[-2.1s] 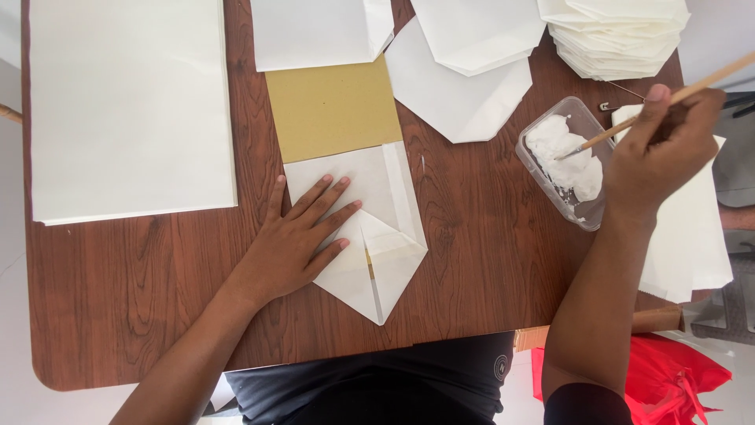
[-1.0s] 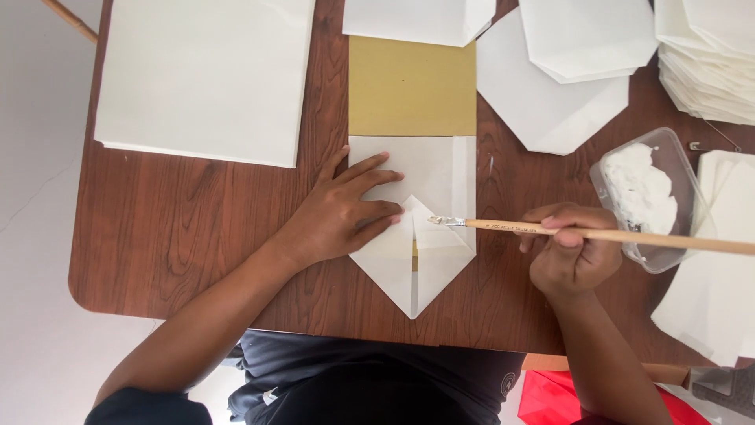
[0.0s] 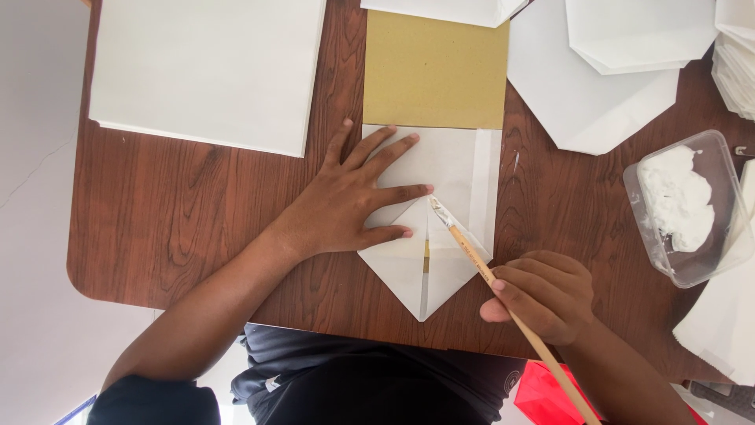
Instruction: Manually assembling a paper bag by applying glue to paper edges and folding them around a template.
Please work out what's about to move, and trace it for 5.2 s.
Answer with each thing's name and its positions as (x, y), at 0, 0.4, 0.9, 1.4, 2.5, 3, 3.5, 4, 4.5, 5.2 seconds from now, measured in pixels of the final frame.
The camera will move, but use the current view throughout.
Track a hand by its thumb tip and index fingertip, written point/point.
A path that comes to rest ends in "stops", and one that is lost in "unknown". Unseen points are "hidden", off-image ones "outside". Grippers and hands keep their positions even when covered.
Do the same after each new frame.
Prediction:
wooden glue brush: (505, 297) (497, 311) (509, 309) (530, 301) (522, 302) (543, 295) (570, 282) (585, 287) (575, 271) (581, 274)
right hand: (487, 314)/(500, 286) (471, 318)/(481, 287) (486, 315)/(489, 283) (512, 299)/(518, 277) (491, 303)/(488, 274) (512, 284)/(508, 260) (538, 269)/(531, 253) (554, 276)/(545, 258) (543, 261)/(535, 241) (550, 266)/(534, 250)

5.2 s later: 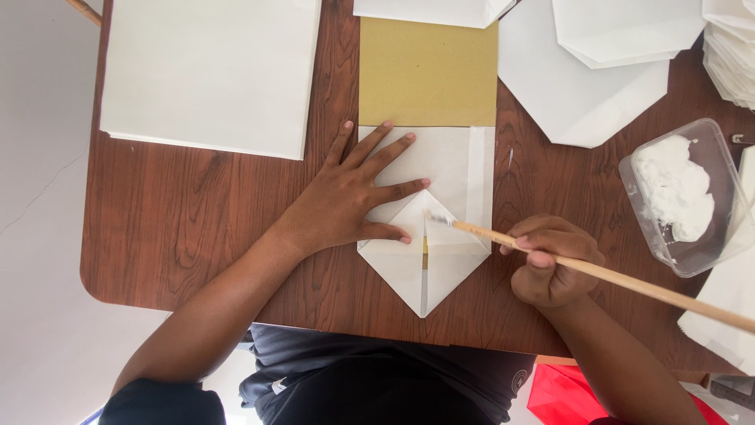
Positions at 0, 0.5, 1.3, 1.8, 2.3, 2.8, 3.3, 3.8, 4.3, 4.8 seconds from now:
wooden glue brush: (572, 263) (562, 261) outside outside (668, 289) (503, 371) (479, 387) (483, 394) (495, 394) (491, 389)
left hand: (410, 241)/(430, 181) (409, 242)/(430, 182) (397, 232)/(419, 186) (392, 244)/(390, 236) (383, 264)/(376, 235) (384, 257)/(377, 237) (389, 274)/(380, 231) (392, 275)/(384, 230) (396, 274)/(384, 230) (394, 264)/(431, 254)
right hand: (541, 255)/(527, 242) (520, 250)/(514, 237) outside outside unknown

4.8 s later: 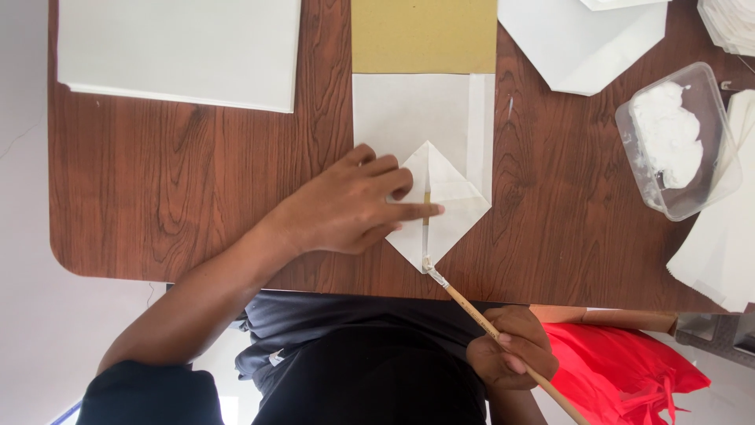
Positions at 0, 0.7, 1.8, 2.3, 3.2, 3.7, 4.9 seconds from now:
wooden glue brush: (499, 338) (505, 337) (509, 340) (513, 334) (501, 338) (498, 333) (535, 328)
right hand: (523, 364)/(513, 341) (533, 372)/(522, 347) (532, 362)/(521, 343) (530, 363)/(528, 345) (518, 353)/(511, 336) (517, 357)/(514, 337) (564, 340)/(547, 329)

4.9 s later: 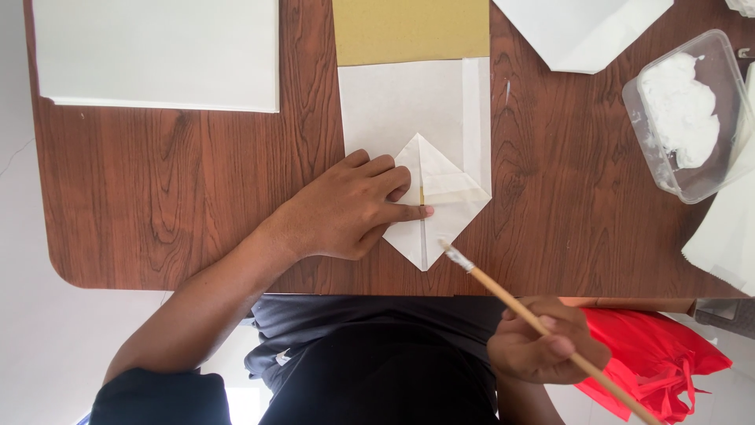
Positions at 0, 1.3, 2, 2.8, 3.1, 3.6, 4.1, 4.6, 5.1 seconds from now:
wooden glue brush: (537, 325) (502, 333) (521, 322) (555, 325) outside outside (718, 57) (720, 46) (720, 46)
left hand: (387, 214)/(431, 212) (383, 212)/(428, 213) (385, 210)/(429, 213) (383, 214)/(428, 214) (384, 213)/(429, 215) (396, 203)/(410, 201) (394, 179)/(387, 143) (391, 178)/(392, 158) (390, 177)/(399, 164)
right hand: (567, 338)/(550, 326) (515, 346)/(496, 324) (515, 315)/(496, 298) (586, 342)/(566, 329) outside outside outside (455, 179)/(459, 158) (452, 175)/(453, 161)

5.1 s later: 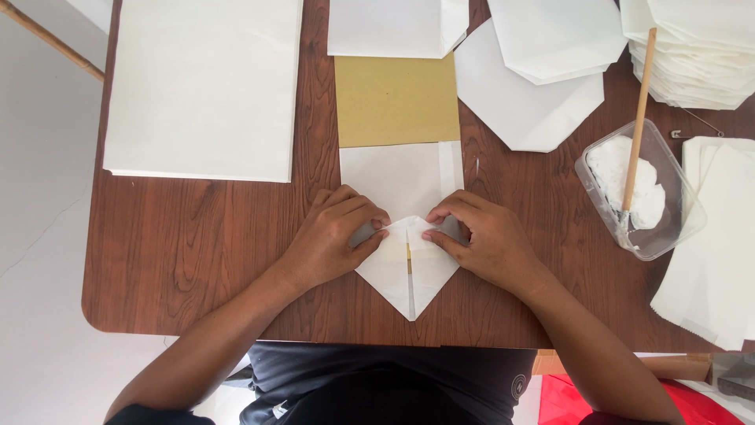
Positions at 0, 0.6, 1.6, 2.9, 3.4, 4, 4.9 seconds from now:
left hand: (379, 234)/(386, 224) (379, 238)/(385, 236) (393, 248)/(393, 245) (395, 251)/(393, 228) (394, 254)/(393, 240) (393, 253)/(394, 242) (407, 328)/(396, 258)
right hand: (430, 232)/(430, 221) (433, 235)/(431, 235) (426, 245)/(426, 246) (427, 250)/(421, 254) (428, 251)/(419, 254) (429, 250)/(422, 245) (405, 296)/(404, 258)

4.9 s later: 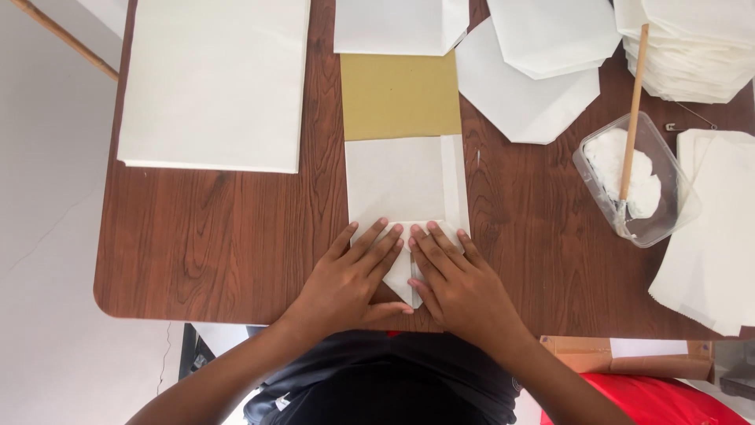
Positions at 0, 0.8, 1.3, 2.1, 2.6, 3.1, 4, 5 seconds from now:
left hand: (413, 311)/(401, 244) (414, 295)/(401, 240) (420, 303)/(406, 238) (413, 282)/(383, 226) (401, 267)/(373, 217) (367, 279)/(382, 269) (384, 282)/(383, 266) (382, 279)/(383, 267)
right hand: (410, 281)/(409, 244) (400, 279)/(414, 230) (414, 266)/(431, 231) (419, 260)/(431, 230) (416, 265)/(416, 235) (450, 280)/(440, 273) (420, 306)/(425, 302) (424, 308)/(419, 297)

